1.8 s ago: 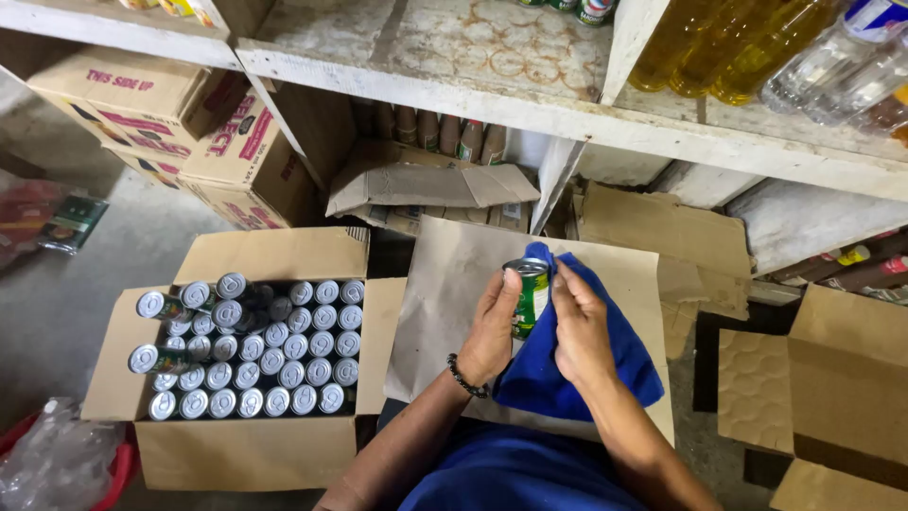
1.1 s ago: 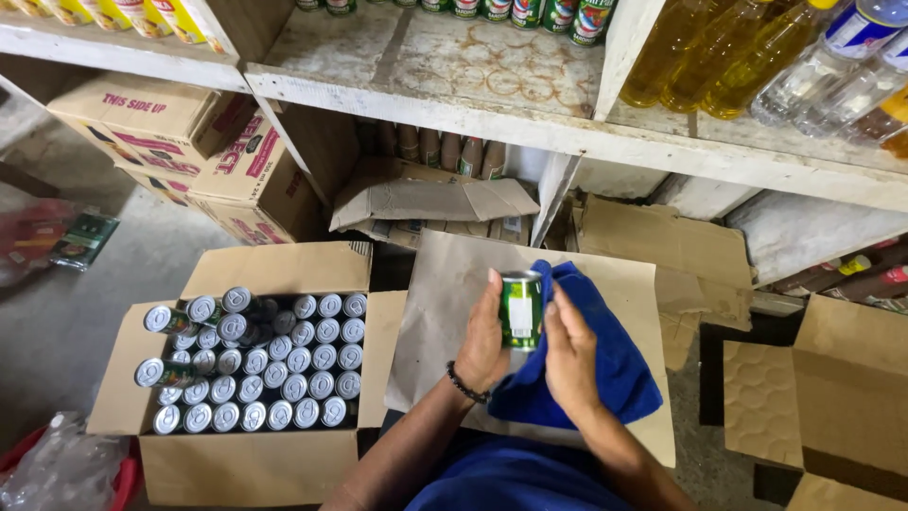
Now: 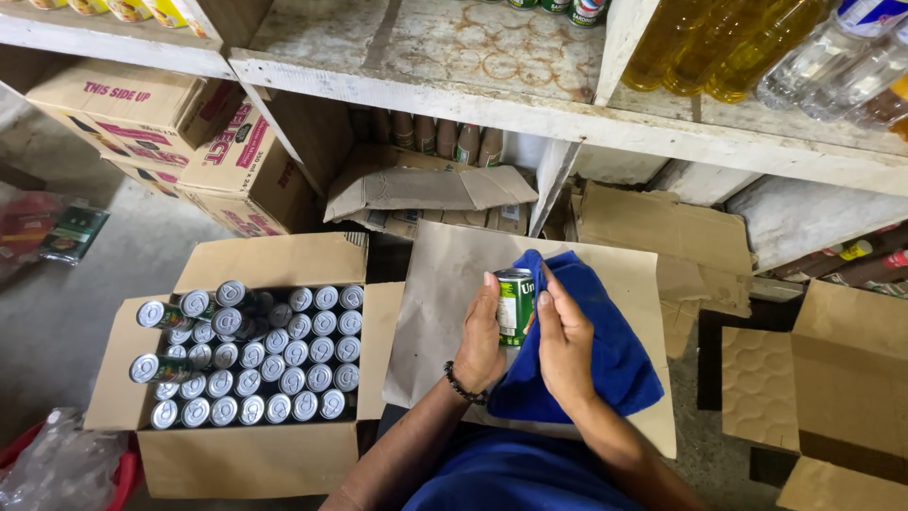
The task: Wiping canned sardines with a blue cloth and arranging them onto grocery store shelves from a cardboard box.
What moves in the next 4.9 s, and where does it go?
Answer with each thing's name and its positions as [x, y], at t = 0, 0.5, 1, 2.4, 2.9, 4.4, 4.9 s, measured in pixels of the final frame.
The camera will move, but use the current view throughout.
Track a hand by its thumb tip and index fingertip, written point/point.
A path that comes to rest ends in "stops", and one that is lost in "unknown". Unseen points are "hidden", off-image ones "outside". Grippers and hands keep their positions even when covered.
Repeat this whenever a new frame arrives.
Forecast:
green Uni-Pak sardine can: [514, 307] [514, 294] [514, 300] [525, 312] [508, 307] [522, 277] [516, 279]
left hand: [484, 279]/[512, 287] [489, 265]/[514, 279] [483, 266]/[514, 279] [496, 275]/[529, 296] [482, 269]/[516, 283] [513, 249]/[528, 266] [506, 253]/[527, 272]
right hand: [541, 295]/[543, 265] [532, 304]/[525, 275] [538, 309]/[531, 287] [546, 297]/[550, 274] [522, 317]/[514, 295] [558, 317]/[573, 285] [545, 336]/[524, 319]

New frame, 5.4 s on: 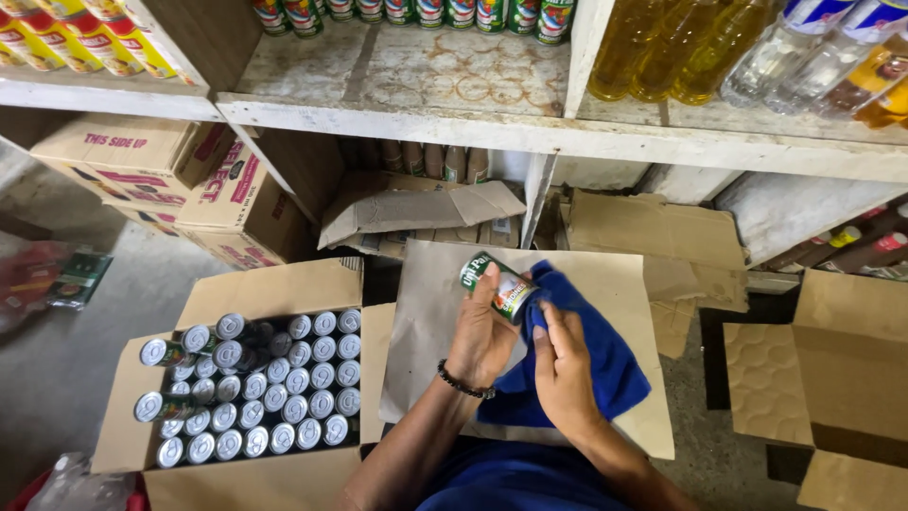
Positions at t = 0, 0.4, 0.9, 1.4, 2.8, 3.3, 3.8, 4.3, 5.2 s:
blue cloth: [579, 351] [558, 375] [545, 377] stops
right hand: [537, 334]/[540, 301] [536, 343]/[525, 319] [560, 336]/[545, 316] [538, 315]/[535, 287] [530, 329]/[530, 297] [541, 319]/[520, 295] [537, 341]/[523, 307] [524, 329]/[508, 308] [551, 351]/[544, 318]

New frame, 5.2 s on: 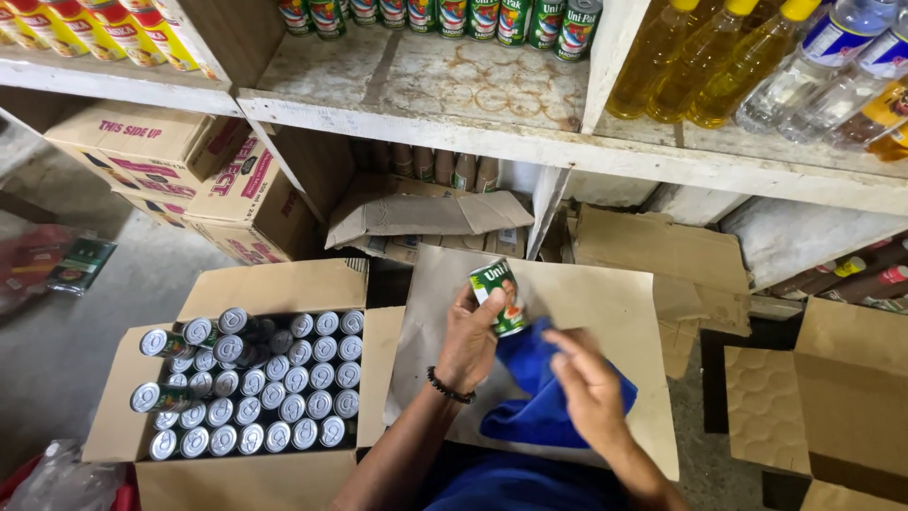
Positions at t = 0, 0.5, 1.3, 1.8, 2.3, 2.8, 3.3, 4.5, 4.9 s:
green Uni-Pak sardine can: [499, 297] [509, 307] [516, 310] [523, 314] [525, 307] [534, 323] [505, 314] [524, 324] [496, 291]
left hand: [501, 298]/[499, 278] [488, 303]/[522, 305] [530, 299]/[528, 296] [538, 311]/[525, 289] [518, 291]/[517, 283] [530, 305]/[543, 302] [518, 291]/[504, 285] [515, 312]/[533, 300] [486, 289]/[487, 261]
right hand: [556, 364]/[550, 331] [511, 342]/[506, 304] [540, 319]/[549, 281] [554, 301]/[550, 268] [548, 310]/[550, 289] [563, 305]/[557, 284] [521, 342]/[525, 309] [553, 319]/[545, 295] [510, 383]/[502, 370]

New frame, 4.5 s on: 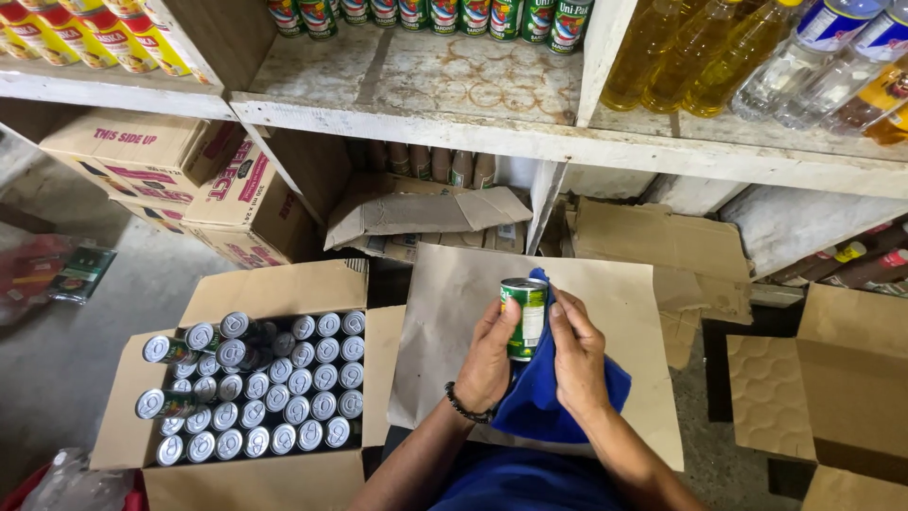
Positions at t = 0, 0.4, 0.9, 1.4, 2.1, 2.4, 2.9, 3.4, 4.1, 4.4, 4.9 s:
green Uni-Pak sardine can: [524, 318] [495, 287] [514, 287] [547, 277] [495, 197] [423, 96] outside outside stops
blue cloth: [556, 378] [550, 389] [537, 397] [537, 397] [537, 397] hidden hidden hidden hidden hidden hidden
left hand: [514, 307]/[533, 295] [485, 284]/[486, 256] [485, 272]/[515, 257] [540, 317]/[526, 266] [488, 243]/[470, 186] [428, 149]/[392, 88] [373, 43]/[347, 2] [358, 21]/outside [352, 30]/[353, 2] stops
right hand: [552, 313]/[545, 290] [511, 377]/[503, 365] [529, 330]/[546, 280] [559, 309]/[559, 270] [497, 232]/[494, 196] [417, 125]/[424, 93] [354, 30]/outside [346, 1]/outside [345, 4]/outside [345, 2]/outside [346, 9]/outside

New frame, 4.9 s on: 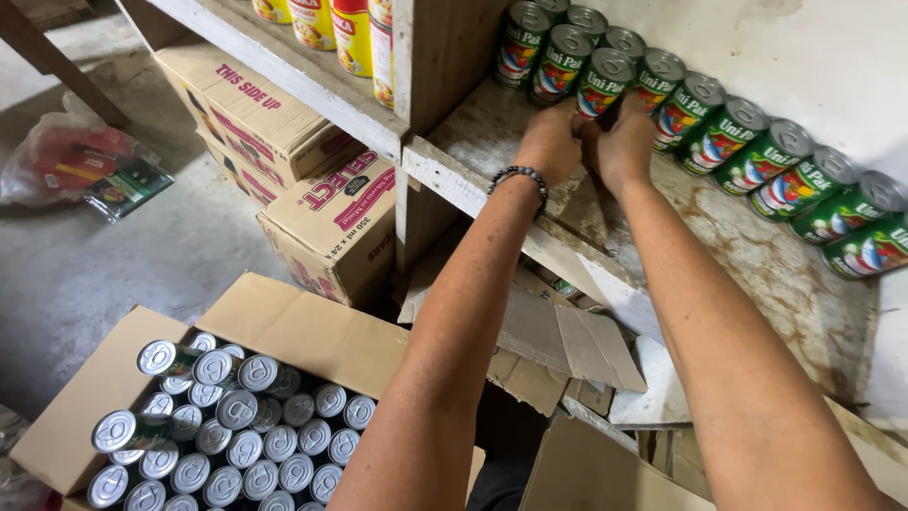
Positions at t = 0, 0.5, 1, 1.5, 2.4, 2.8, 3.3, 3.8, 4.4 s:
green Uni-Pak sardine can: [603, 85] [589, 110] [589, 110] [589, 110] [589, 110] hidden hidden hidden hidden
green Uni-Pak sardine can: [247, 412] [247, 412] [247, 412] [247, 412] [247, 412] [247, 412] [245, 419] outside outside
left hand: [573, 137]/[583, 118] [584, 140]/[588, 111] outside outside outside [321, 432]/[276, 421] [271, 414]/[235, 396] [351, 499]/[354, 459] outside
right hand: [581, 123]/[601, 105] [659, 467]/[668, 426] outside outside outside outside outside outside outside

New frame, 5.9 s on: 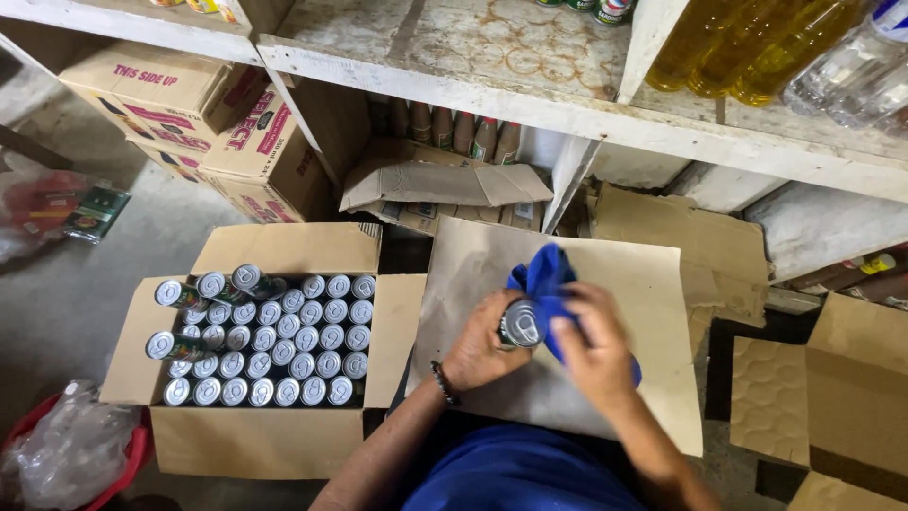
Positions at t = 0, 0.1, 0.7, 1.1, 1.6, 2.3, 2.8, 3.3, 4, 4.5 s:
blue cloth: [560, 305] [561, 314] [547, 306] [562, 306] [573, 322] [570, 326] [562, 307] [558, 307] [550, 298] [546, 301]
left hand: [529, 347]/[531, 299] [533, 348]/[530, 304] [524, 358]/[526, 303] [528, 335]/[528, 289] [539, 323]/[531, 287] [529, 338]/[531, 291] [537, 341]/[533, 295] [533, 332]/[528, 291] [538, 347]/[537, 307] [524, 352]/[525, 325]
right hand: [553, 319]/[560, 305] [529, 330]/[526, 304] [542, 341]/[521, 331] [548, 344]/[545, 312] [535, 360]/[529, 344] [594, 315]/[587, 294] [539, 348]/[521, 325] [545, 346]/[529, 321] [551, 323]/[531, 308] [543, 337]/[512, 330]

